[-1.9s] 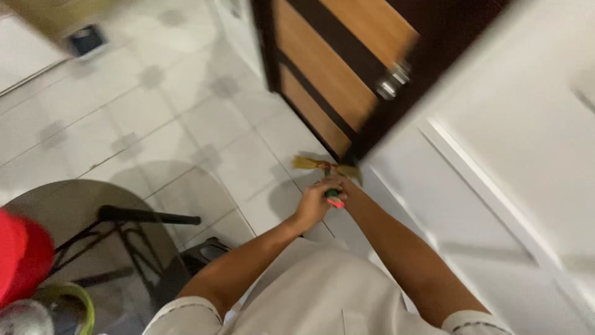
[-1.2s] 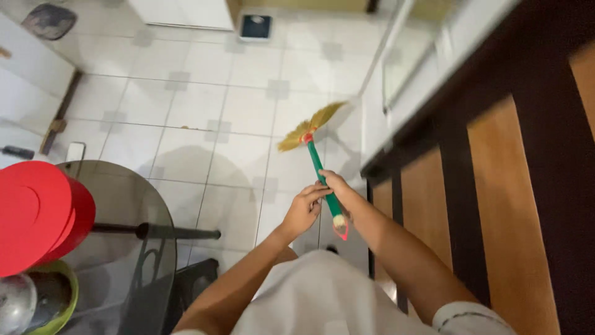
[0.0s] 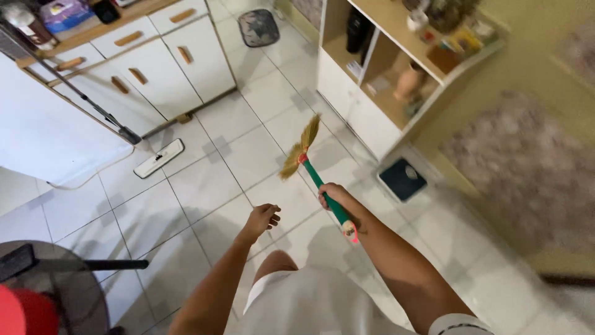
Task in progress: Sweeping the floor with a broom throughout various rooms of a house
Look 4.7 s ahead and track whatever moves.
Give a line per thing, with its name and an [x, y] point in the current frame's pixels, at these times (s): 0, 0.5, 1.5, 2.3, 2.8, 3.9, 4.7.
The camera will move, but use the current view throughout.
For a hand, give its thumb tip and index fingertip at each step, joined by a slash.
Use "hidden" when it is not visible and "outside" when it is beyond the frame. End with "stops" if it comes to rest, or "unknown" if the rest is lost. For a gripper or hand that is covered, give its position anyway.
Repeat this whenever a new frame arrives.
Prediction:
grass broom with green handle: [310, 169] [289, 78] outside outside outside outside outside
left hand: [278, 206]/[280, 211] [274, 96]/[278, 103] outside outside outside outside outside
right hand: [318, 193]/[321, 194] [300, 95]/[302, 97] outside outside outside outside outside

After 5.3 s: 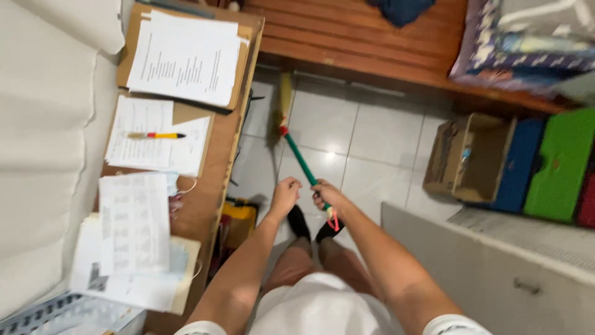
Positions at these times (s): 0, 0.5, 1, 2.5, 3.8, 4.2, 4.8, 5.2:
grass broom with green handle: [291, 145] [274, 113] [314, 121] [397, 109] [404, 162] [402, 156] [393, 169] [392, 169]
left hand: [298, 181]/[301, 186] [288, 142]/[286, 137] [297, 144]/[296, 141] [355, 141]/[353, 141] [361, 165]/[357, 167] [355, 159]/[352, 160] [364, 162]/[361, 163] [384, 158]/[381, 159]
right hand: [310, 188]/[310, 184] [300, 145]/[300, 146] [332, 144]/[333, 148] [383, 149]/[379, 148] [381, 202]/[376, 203] [369, 217]/[364, 216] [370, 204]/[364, 209] [360, 222]/[357, 217]

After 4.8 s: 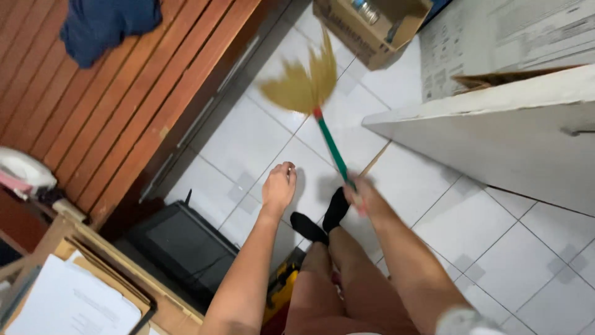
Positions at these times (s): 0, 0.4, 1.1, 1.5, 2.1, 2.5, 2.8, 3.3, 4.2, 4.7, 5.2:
grass broom with green handle: [323, 126] [320, 136] [323, 146] [333, 150] [308, 88] [346, 162] [326, 96] [327, 115] [318, 60] [343, 126] [350, 104]
left hand: [292, 170]/[293, 169] [301, 144]/[300, 145] [304, 116]/[304, 116] [313, 108]/[312, 108] [309, 114]/[312, 103] [319, 123]/[322, 116] [326, 128]/[330, 121] [315, 117]/[316, 108] [300, 103]/[300, 97] [332, 105]/[328, 100] [364, 75]/[365, 67]
right hand: [348, 174]/[349, 188] [357, 214]/[352, 207] [329, 212]/[332, 200] [349, 238]/[336, 244] [315, 137]/[315, 140] [339, 226]/[342, 227] [325, 189]/[326, 193] [325, 182]/[327, 175] [327, 105]/[325, 115] [351, 219]/[348, 218] [327, 156]/[325, 158]

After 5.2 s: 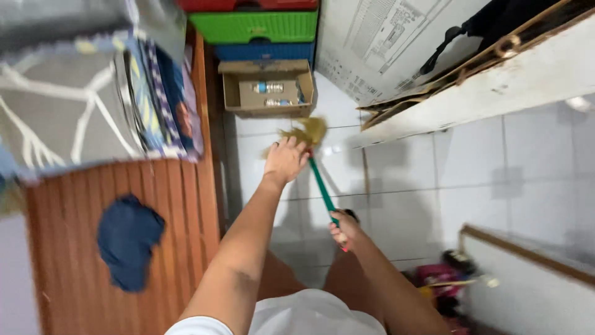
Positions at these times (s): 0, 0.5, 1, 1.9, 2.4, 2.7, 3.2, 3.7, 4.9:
grass broom with green handle: [314, 167] [320, 130] [306, 188] [318, 215] [307, 197] [295, 175] [322, 206] [285, 173] [323, 227]
left hand: [307, 155]/[303, 148] [293, 157]/[296, 151] [298, 186]/[300, 180] [330, 193]/[336, 185] [400, 179]/[387, 137] [401, 161]/[391, 142] [394, 157]/[386, 135] [394, 150]/[390, 129] [390, 141]/[385, 117]
right hand: [330, 212]/[330, 212] [317, 179]/[312, 182] [297, 235]/[294, 237] [305, 257]/[304, 256] [294, 255]/[295, 249] [289, 206]/[288, 206] [311, 252]/[313, 250] [282, 211]/[278, 216] [333, 271]/[332, 268]

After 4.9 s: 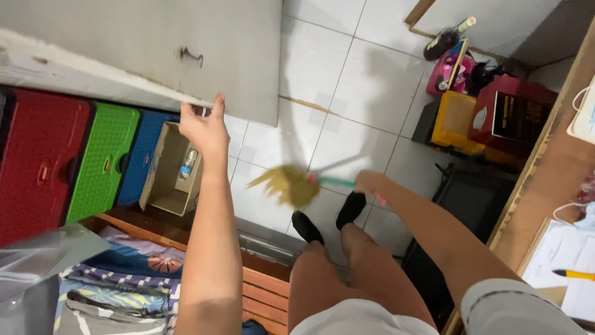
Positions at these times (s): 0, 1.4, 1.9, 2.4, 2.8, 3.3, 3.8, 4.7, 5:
grass broom with green handle: [322, 180] [328, 179] [348, 44] [318, 139] [366, 6] [336, 99] outside outside [334, 60]
left hand: [221, 95]/[193, 91] [321, 124]/[316, 119] [309, 100]/[306, 97] [319, 84]/[315, 80] [327, 71]/[326, 69] [335, 39]/[334, 37] [342, 36]/[340, 34] outside outside
right hand: [367, 191]/[366, 190] [364, 198]/[359, 196] [346, 92]/[348, 91] [347, 157]/[354, 155] [376, 56]/[375, 47] [378, 135]/[366, 126] [395, 41]/[394, 27] [377, 35]/[378, 25] [379, 87]/[371, 89]

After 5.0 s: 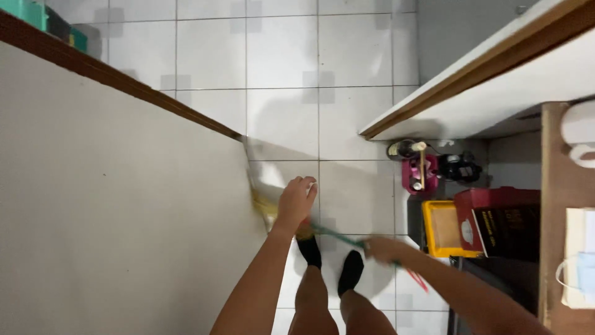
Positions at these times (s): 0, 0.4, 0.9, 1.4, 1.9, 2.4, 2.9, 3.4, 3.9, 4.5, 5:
grass broom with green handle: [318, 228] [314, 108] [305, 202] [310, 98] [373, 208] outside [437, 331] [419, 323] [367, 217] [372, 195] [363, 186]
left hand: [315, 185]/[314, 183] [304, 175]/[304, 173] [308, 165]/[307, 153] [300, 156]/[297, 144] [369, 182]/[363, 173] [443, 278]/[440, 266] [442, 320]/[441, 308] [414, 274]/[411, 262] [362, 238]/[362, 229] [350, 228]/[349, 218] [345, 219]/[344, 212]
right hand: [369, 250]/[362, 246] [331, 147]/[331, 134] [348, 235]/[344, 220] [331, 143]/[328, 135] [384, 288]/[386, 266] outside outside outside [354, 263]/[357, 252] [362, 231]/[358, 230] [347, 224]/[349, 217]

